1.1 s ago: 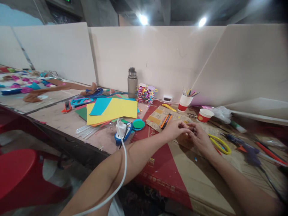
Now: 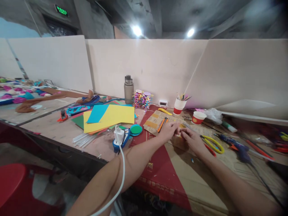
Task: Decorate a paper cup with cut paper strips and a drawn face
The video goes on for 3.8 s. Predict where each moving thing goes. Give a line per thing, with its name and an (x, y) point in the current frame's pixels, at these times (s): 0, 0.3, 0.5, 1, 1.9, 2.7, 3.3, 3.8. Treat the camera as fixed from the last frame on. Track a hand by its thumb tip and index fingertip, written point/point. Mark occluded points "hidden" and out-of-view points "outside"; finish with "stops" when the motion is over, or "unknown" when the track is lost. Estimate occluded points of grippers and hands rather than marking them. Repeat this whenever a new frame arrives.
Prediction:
stack of yellow and blue paper sheets: (109, 116) (109, 116) (109, 116) (109, 116) (109, 116) (111, 114) (104, 109) (108, 109)
left hand: (181, 122)/(179, 132) (184, 128)/(180, 136) (186, 129)/(183, 134) (194, 137)/(187, 139) (89, 186)/(91, 188) (118, 129)/(116, 116) (107, 113)/(106, 114) (110, 116)/(106, 116)
right hand: (180, 132)/(178, 133) (180, 134)/(178, 135) (181, 133)/(180, 135) (180, 136)/(183, 140) (148, 125)/(148, 125) (129, 122)/(127, 119) (120, 112)/(114, 110) (117, 120)/(116, 120)

